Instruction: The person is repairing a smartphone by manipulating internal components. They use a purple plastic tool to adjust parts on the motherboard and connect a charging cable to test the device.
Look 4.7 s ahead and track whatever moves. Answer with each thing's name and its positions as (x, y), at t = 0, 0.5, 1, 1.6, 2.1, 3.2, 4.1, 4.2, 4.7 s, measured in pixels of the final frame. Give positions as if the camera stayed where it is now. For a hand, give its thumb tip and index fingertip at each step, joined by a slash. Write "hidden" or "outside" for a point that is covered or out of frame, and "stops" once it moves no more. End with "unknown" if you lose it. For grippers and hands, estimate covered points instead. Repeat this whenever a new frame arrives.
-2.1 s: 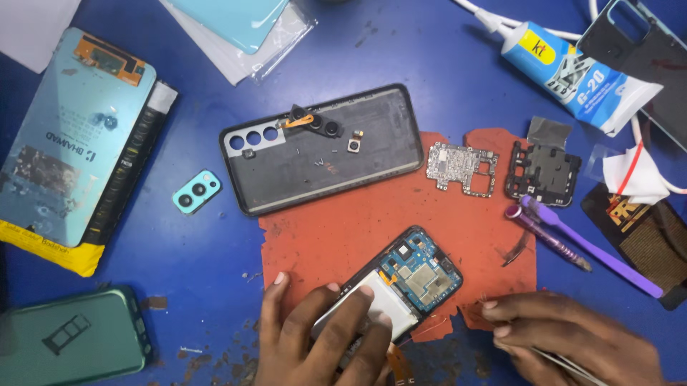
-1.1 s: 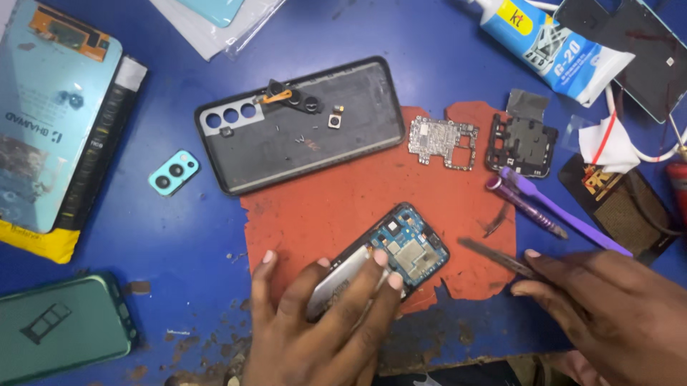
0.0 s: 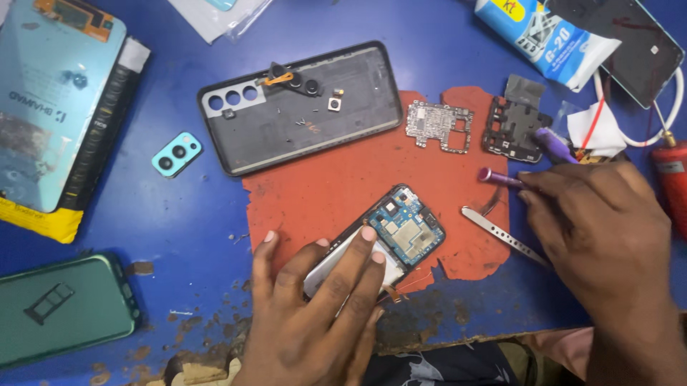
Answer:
purple plastic brush tool: (561, 151) (570, 160) (437, 262) (414, 257) (415, 256) (414, 253) (552, 218) (541, 215) (534, 217)
left hand: (373, 312)/(377, 259) (373, 314)/(376, 260) (372, 315)/(374, 262) (369, 309)/(364, 262) (370, 309)/(363, 260) (368, 313)/(366, 262) (370, 308)/(362, 260) (368, 307)/(363, 261) (368, 305)/(338, 232)
right hand: (526, 191)/(533, 180) (562, 189)/(578, 186) (485, 295)/(451, 245) (451, 321)/(414, 257) (457, 322)/(417, 260) (462, 324)/(419, 256) (553, 239)/(563, 210) (549, 232)/(559, 217) (517, 239)/(531, 236)

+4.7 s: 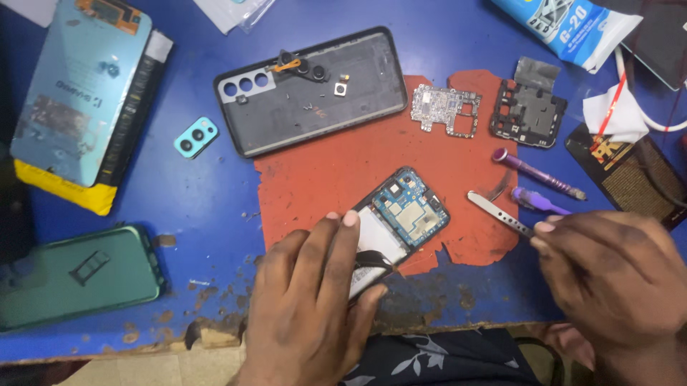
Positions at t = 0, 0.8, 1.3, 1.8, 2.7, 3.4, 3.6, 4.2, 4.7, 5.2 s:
opened smartphone with blue motherboard: (378, 231) (401, 258) (401, 265) (405, 277) (383, 274) (379, 261) (384, 258) (387, 261) (387, 258) (382, 263)
purple plastic brush tool: (553, 207) (602, 232) (602, 232) (602, 232) (536, 202) (479, 246) (490, 250) (486, 252) (524, 252) (546, 199)
left hand: (377, 291)/(347, 217) (420, 294)/(381, 226) (411, 294)/(397, 234) (415, 303)/(398, 242) (415, 319)/(383, 215) (400, 288)/(382, 216) stops
right hand: (537, 232)/(551, 229) (452, 277)/(459, 209) (443, 272)/(432, 225) (437, 262)/(425, 243) (548, 215)/(560, 196) (425, 276)/(428, 249) (425, 275)/(427, 248) (426, 279)/(429, 253) (526, 261)/(540, 249) (553, 206)/(572, 214)

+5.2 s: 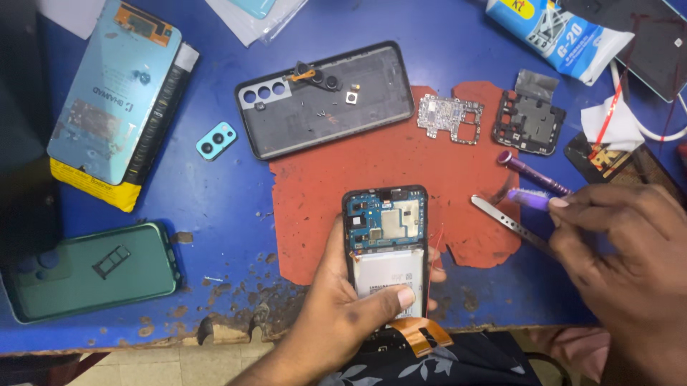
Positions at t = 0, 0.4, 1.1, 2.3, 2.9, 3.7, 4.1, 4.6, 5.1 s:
opened smartphone with blue motherboard: (388, 263) (387, 266) (396, 261) (388, 258) (393, 256) (409, 281) (419, 279) (413, 272) (409, 273)
purple plastic brush tool: (547, 204) (538, 188) (586, 203) stops
left hand: (409, 288)/(393, 216) (364, 282)/(390, 208) (398, 269)/(400, 220) (394, 264)/(392, 216) (401, 265)/(395, 219) (410, 291)/(401, 242) (365, 289)/(388, 248) (392, 266)/(390, 240) (392, 267)/(390, 240)
right hand: (555, 211)/(573, 219) (550, 202)/(557, 199) (423, 267)/(409, 240) (456, 246)/(441, 227) (433, 253)/(413, 226) (428, 245)/(419, 231) (434, 246)/(434, 241) (427, 247)/(428, 242) (424, 251)/(423, 241)

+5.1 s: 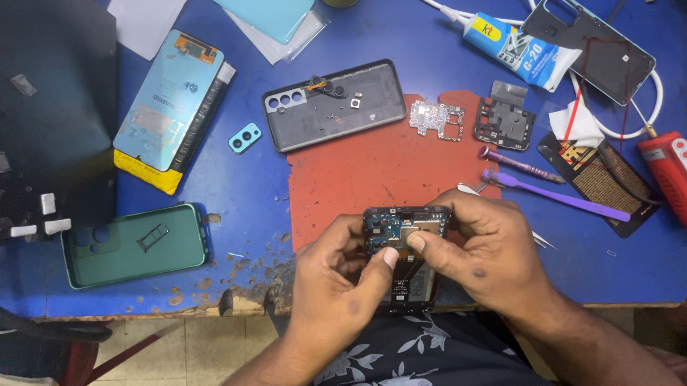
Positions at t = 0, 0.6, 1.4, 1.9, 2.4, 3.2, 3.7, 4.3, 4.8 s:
opened smartphone with blue motherboard: (405, 261) (403, 258) (406, 258) (398, 261) (400, 261) (389, 278) (300, 245) (288, 229) (314, 229)
left hand: (389, 254)/(388, 231) (387, 248)/(386, 230) (388, 254)/(388, 228) (384, 250)/(383, 231) (387, 255)/(385, 231) (376, 269)/(388, 250) (287, 236)/(277, 204) (273, 224)/(268, 200) (295, 222)/(295, 192)
right hand: (418, 240)/(417, 233) (416, 238)/(415, 233) (417, 238)/(417, 231) (410, 246)/(409, 237) (415, 243)/(414, 235) (400, 252)/(394, 243) (643, 184)/(655, 169) (644, 173)/(672, 142) unknown

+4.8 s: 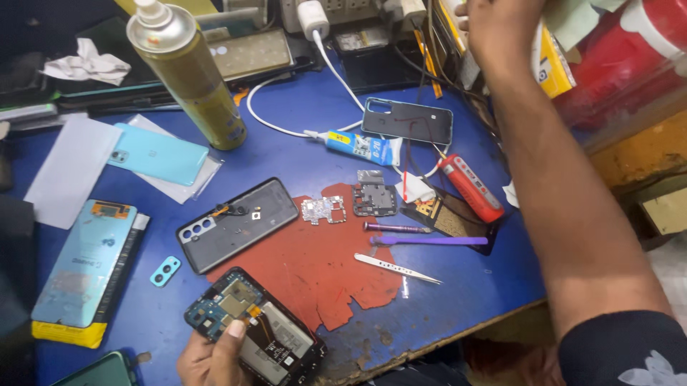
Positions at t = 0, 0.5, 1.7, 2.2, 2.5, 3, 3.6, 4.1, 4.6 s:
opened smartphone with blue motherboard: (255, 328) (264, 327) (259, 325) (256, 324) (254, 324) (252, 317) (242, 285) (233, 281) (230, 293)
black charging cable: hidden hidden hidden hidden hidden (478, 222) (424, 235) (403, 240) (402, 248)
left hand: (235, 327)/(231, 298) (250, 317)/(244, 288) (261, 303)/(250, 267) (257, 311)/(245, 273) (258, 307)/(248, 272) (232, 309)/(224, 280) (205, 283)/(206, 267) (193, 280)/(198, 258) (192, 300)/(196, 284)

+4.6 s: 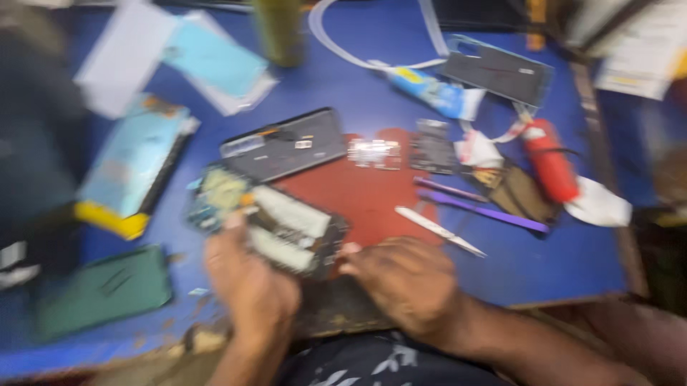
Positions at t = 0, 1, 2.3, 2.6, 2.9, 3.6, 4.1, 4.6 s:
opened smartphone with blue motherboard: (268, 222) (263, 223) (320, 246) (323, 246) (327, 244) (345, 228) (341, 221) (341, 219)
black charging cable: (460, 216) (449, 231) (480, 179) (479, 183) (485, 183) (506, 152) (497, 157) (496, 158)
crumpled white tissue: (598, 204) (501, 117) (338, 119) stops
left hand: (232, 220)/(237, 206) (229, 229)/(233, 205) (278, 244)/(300, 241) (281, 244)/(303, 240) (224, 243)/(269, 227) (314, 222)/(306, 215) (313, 207)/(311, 193) (320, 205)/(318, 185)
right hand: (352, 274)/(353, 253) (538, 129)/(533, 116) (353, 286)/(313, 242) (339, 283)/(290, 264) (352, 285)/(311, 251) (379, 223)/(339, 208) (374, 207)/(332, 191) (371, 202)/(326, 189)

